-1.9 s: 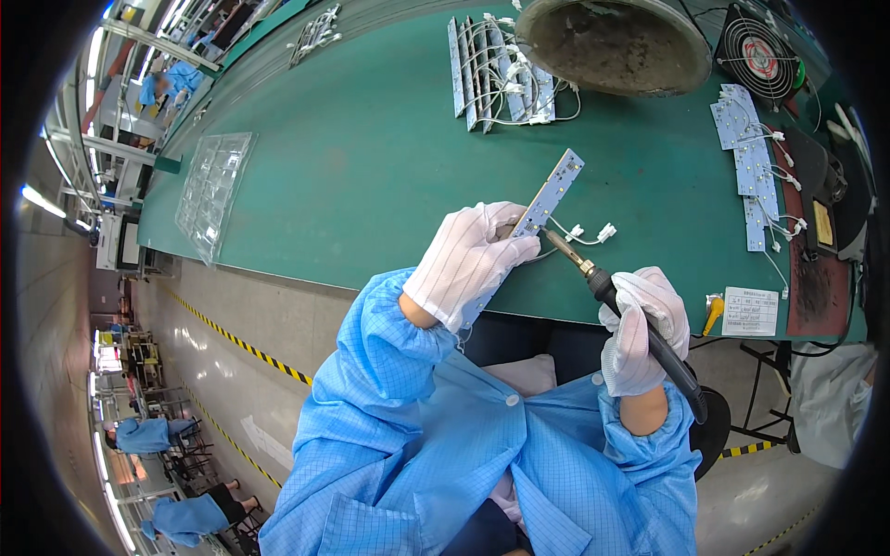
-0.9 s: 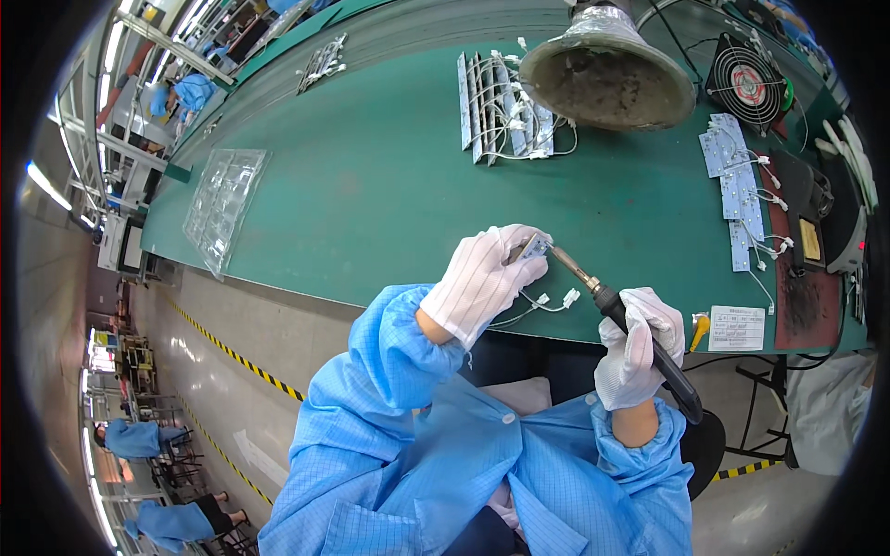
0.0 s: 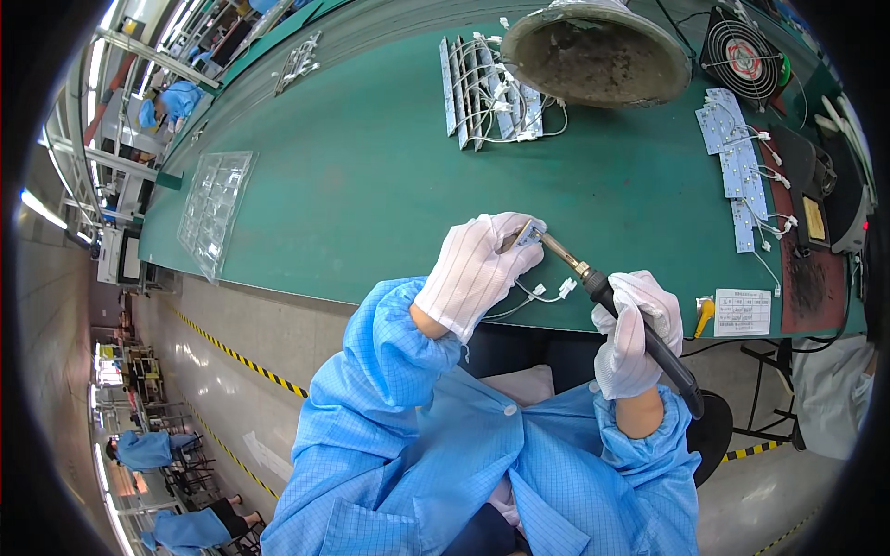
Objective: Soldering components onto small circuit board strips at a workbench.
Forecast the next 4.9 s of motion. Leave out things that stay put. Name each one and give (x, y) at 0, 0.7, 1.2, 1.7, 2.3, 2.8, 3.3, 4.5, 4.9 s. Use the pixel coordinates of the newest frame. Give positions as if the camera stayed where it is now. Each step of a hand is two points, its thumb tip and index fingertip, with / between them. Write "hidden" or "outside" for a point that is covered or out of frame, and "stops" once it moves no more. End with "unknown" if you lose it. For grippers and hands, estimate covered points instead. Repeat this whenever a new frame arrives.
black-handled soldering iron: (616, 306) (619, 307) (617, 310) (642, 299) (638, 296) (632, 292) (626, 294) (636, 286) (657, 281)
circuit board strip with white wires: (487, 288) (485, 286) (485, 287) (425, 241) (311, 162) (308, 144) stops
circuit board strip with white wires: hidden hidden hidden hidden hidden hidden hidden (363, 75) (408, 211)
left hand: (539, 255)/(534, 231) (535, 252)/(530, 228) (534, 253)/(528, 230) (432, 203)/(395, 157) (322, 165)/(319, 164) (441, 116)/(429, 133) (374, 194)/(370, 186) (377, 86)/(373, 85) (403, 243)/(396, 204)
right hand: (611, 303)/(627, 290) (617, 302)/(630, 286) (613, 303)/(628, 289) (618, 304)/(646, 278) (638, 287)/(641, 282) (640, 282)/(630, 267) (624, 280)/(616, 270) (643, 272)/(629, 264) (670, 276)/(658, 255)

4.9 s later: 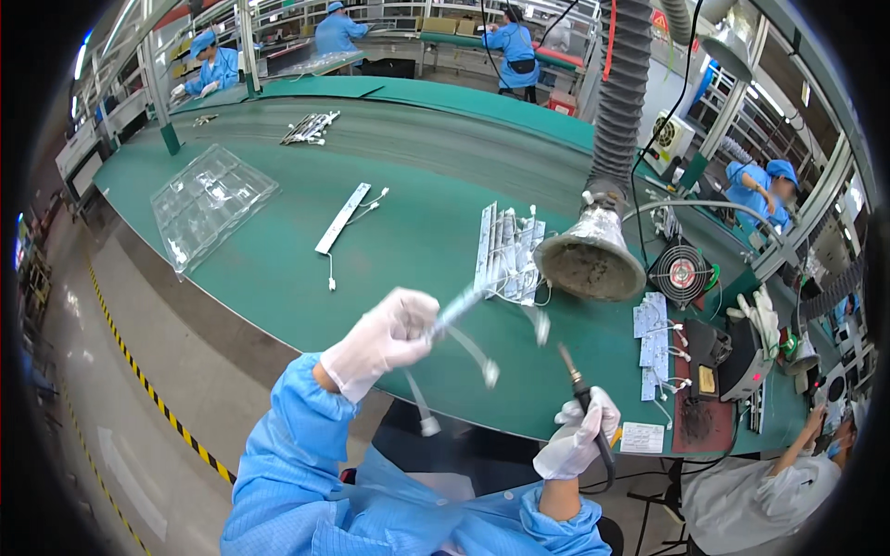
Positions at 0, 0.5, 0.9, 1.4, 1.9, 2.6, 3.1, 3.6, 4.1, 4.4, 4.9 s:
black-handled soldering iron: (588, 407) (568, 416) (558, 419) (551, 417) (550, 416) (548, 417) (566, 417) (560, 421) stops
circuit board strip with white wires: (442, 321) (520, 345) (516, 354) (520, 354) (519, 354) (518, 353) (494, 365) stops
left hand: (431, 342)/(433, 312) (501, 365)/(501, 347) (499, 370)/(506, 338) (496, 369)/(507, 341) (493, 370)/(505, 341) (493, 371)/(503, 341) (478, 384)/(487, 340) (505, 375)/(498, 354) stops
right hand: (599, 404)/(591, 392) (567, 413)/(575, 404) (549, 423)/(570, 408) (552, 420)/(555, 407) (551, 419)/(555, 408) (549, 419)/(553, 410) (562, 420)/(569, 410) (551, 424)/(572, 406) (553, 419)/(557, 410) stops

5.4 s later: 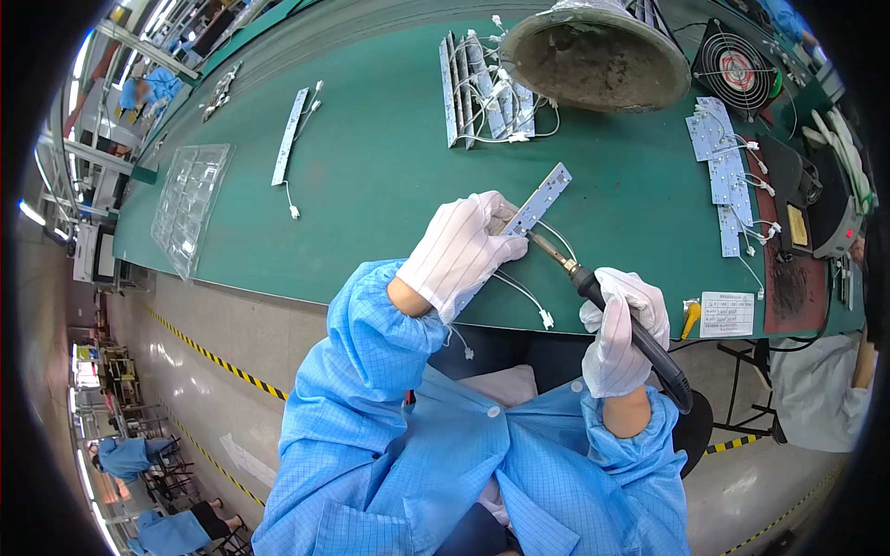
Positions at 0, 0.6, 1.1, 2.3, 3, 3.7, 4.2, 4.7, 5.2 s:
black-handled soldering iron: (604, 303) (627, 302) (614, 302) (616, 305) (623, 294) (632, 288) (629, 288) (617, 256) (609, 258)
circuit board strip with white wires: (506, 235) (486, 281) (480, 283) (478, 283) (457, 275) (293, 142) (283, 141) stops
left hand: (520, 245)/(504, 224) (537, 229)/(529, 206) (532, 243)/(528, 221) (530, 242)/(524, 220) (460, 308)/(453, 257) (293, 137)/(291, 137) (290, 140)/(281, 143) (387, 113)/(382, 112) (402, 112)/(396, 102)
right hand: (601, 302)/(612, 281) (624, 299)/(640, 289) (603, 305)/(630, 281) (605, 300)/(632, 279) (616, 296)/(635, 273) (644, 277)/(636, 265) (638, 274)/(621, 274) (596, 260)/(600, 234) (584, 261)/(590, 235)

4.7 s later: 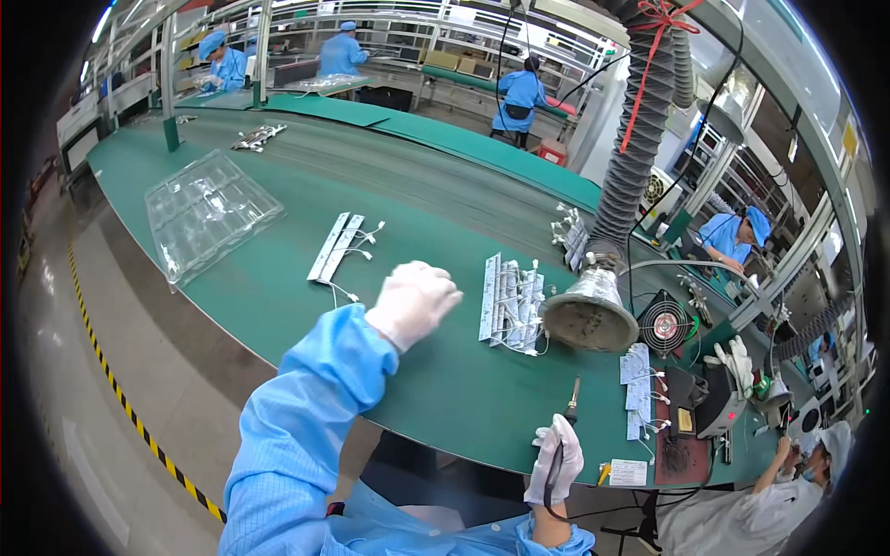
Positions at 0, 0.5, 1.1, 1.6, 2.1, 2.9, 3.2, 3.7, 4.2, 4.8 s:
black-handled soldering iron: (566, 431) (559, 433) (550, 434) (555, 430) (565, 437) (603, 438) stops
bunch of wired circuit board strips: (572, 238) (572, 238) (572, 238) (572, 238) (572, 238) (572, 238) (572, 238) (572, 238) (572, 238) (534, 219)
left hand: (450, 294)/(443, 290) (442, 292)/(438, 281) (437, 291)/(434, 280) (442, 290)/(438, 281) (453, 303)/(446, 291) (444, 310)/(443, 294) (438, 318)/(440, 298) (436, 316)/(438, 297) (440, 294)/(436, 282) (527, 249)/(504, 239)
right hand: (552, 432)/(557, 418) (540, 434)/(550, 418) (533, 436)/(540, 421) (536, 434)/(545, 415) (545, 441)/(551, 428) (588, 441)/(593, 429) (588, 437)/(589, 435) (583, 443)/(588, 426) stops

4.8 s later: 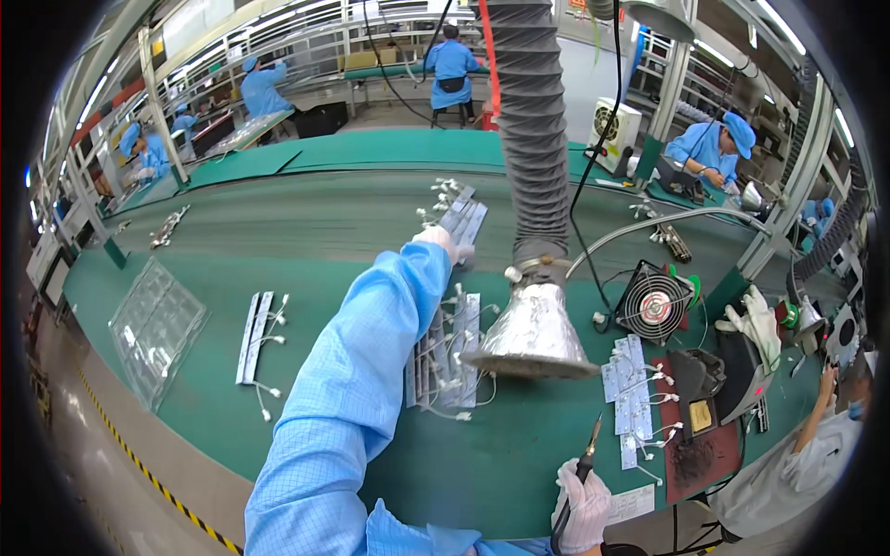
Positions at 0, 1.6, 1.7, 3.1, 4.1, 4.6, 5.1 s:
bunch of wired circuit board strips: (459, 221) (450, 210) (447, 210) (432, 204) (347, 436) (349, 393) (347, 395)
left hand: (471, 253)/(443, 247) (425, 212)/(424, 206) (421, 213)/(421, 207) (433, 228)/(412, 207) (295, 437)/(326, 400) (313, 391)/(323, 358) (360, 458)/(370, 404)

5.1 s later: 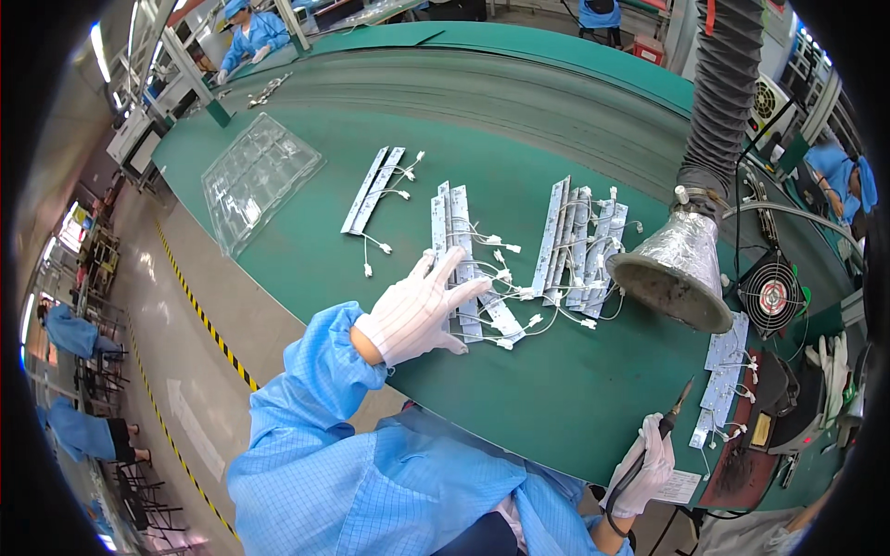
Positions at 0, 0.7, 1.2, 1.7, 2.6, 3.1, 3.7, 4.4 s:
bunch of wired circuit board strips: (463, 268) (464, 269) (458, 265) (461, 264) (452, 266) (452, 265) (453, 268) (460, 287)
left hand: (453, 341)/(487, 284) (452, 259)/(442, 249) (444, 240)/(435, 216) (459, 234)/(439, 220) (470, 249)/(441, 239) (464, 241)/(438, 227) (457, 256)/(442, 242) (470, 269)/(454, 279)

